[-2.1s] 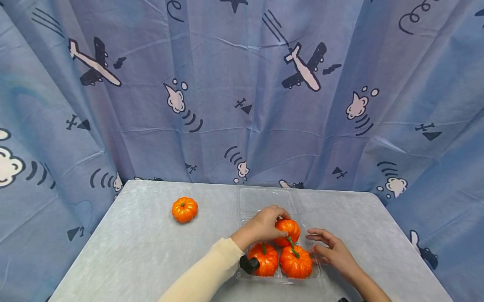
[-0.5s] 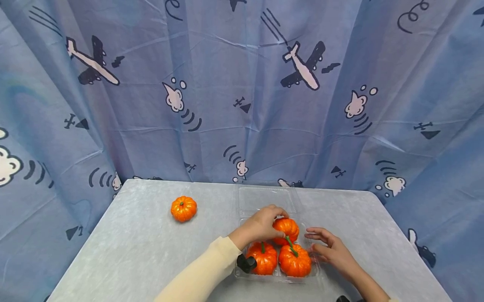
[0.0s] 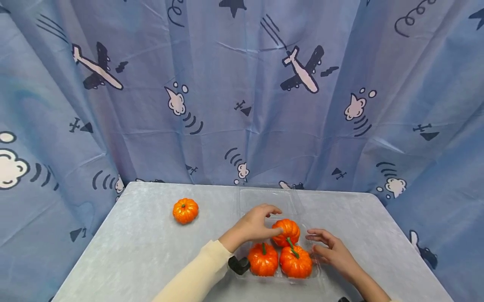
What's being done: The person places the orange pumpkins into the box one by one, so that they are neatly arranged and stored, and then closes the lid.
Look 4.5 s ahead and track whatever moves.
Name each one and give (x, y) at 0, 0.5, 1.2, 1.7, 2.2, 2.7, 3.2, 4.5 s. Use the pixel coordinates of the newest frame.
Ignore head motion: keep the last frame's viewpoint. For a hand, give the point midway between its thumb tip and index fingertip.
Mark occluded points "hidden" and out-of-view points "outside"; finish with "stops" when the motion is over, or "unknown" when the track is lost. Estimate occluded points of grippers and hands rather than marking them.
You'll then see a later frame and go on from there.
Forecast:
left hand: (290, 222) (274, 218) (252, 207) (235, 198) (215, 194) (200, 195) (193, 200) (193, 206)

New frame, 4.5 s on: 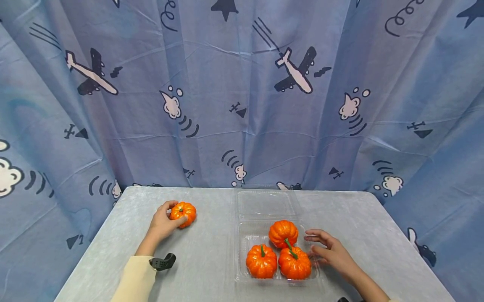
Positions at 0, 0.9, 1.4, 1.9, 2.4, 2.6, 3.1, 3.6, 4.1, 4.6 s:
small orange pumpkin: (183, 215) (188, 212) (195, 209) (208, 211) (224, 215) (230, 216) (244, 220) (252, 226) (257, 230) (257, 229)
left hand: (190, 209) (196, 209) (205, 207) (218, 209) (234, 213) (241, 214) (254, 219) (262, 225) stops

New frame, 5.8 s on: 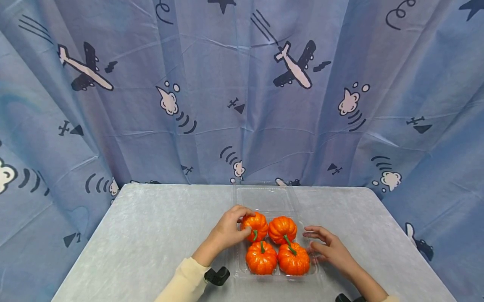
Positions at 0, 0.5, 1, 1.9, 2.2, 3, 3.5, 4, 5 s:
clear plastic box with hinged lid: (265, 200) (265, 200) (265, 200) (265, 200) (265, 200) (265, 200) (265, 200) (266, 199) (266, 186)
left hand: (260, 221) (262, 226) (261, 228) (261, 227) (261, 227) (247, 196) (245, 197) (244, 199) (245, 191)

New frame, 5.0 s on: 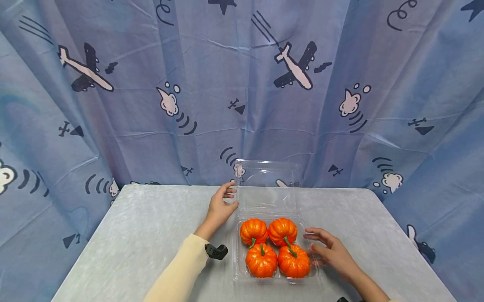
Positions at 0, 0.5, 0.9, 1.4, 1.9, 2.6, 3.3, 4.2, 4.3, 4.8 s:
clear plastic box with hinged lid: (266, 187) (268, 186) (270, 186) (273, 195) (277, 214) (276, 240) (276, 245) stops
left hand: (245, 192) (243, 192) (243, 193) (241, 200) (242, 217) (242, 240) (245, 252) (246, 257) stops
right hand: (314, 236) (318, 235) (320, 236) (324, 239) (328, 242) (329, 246) (324, 256) stops

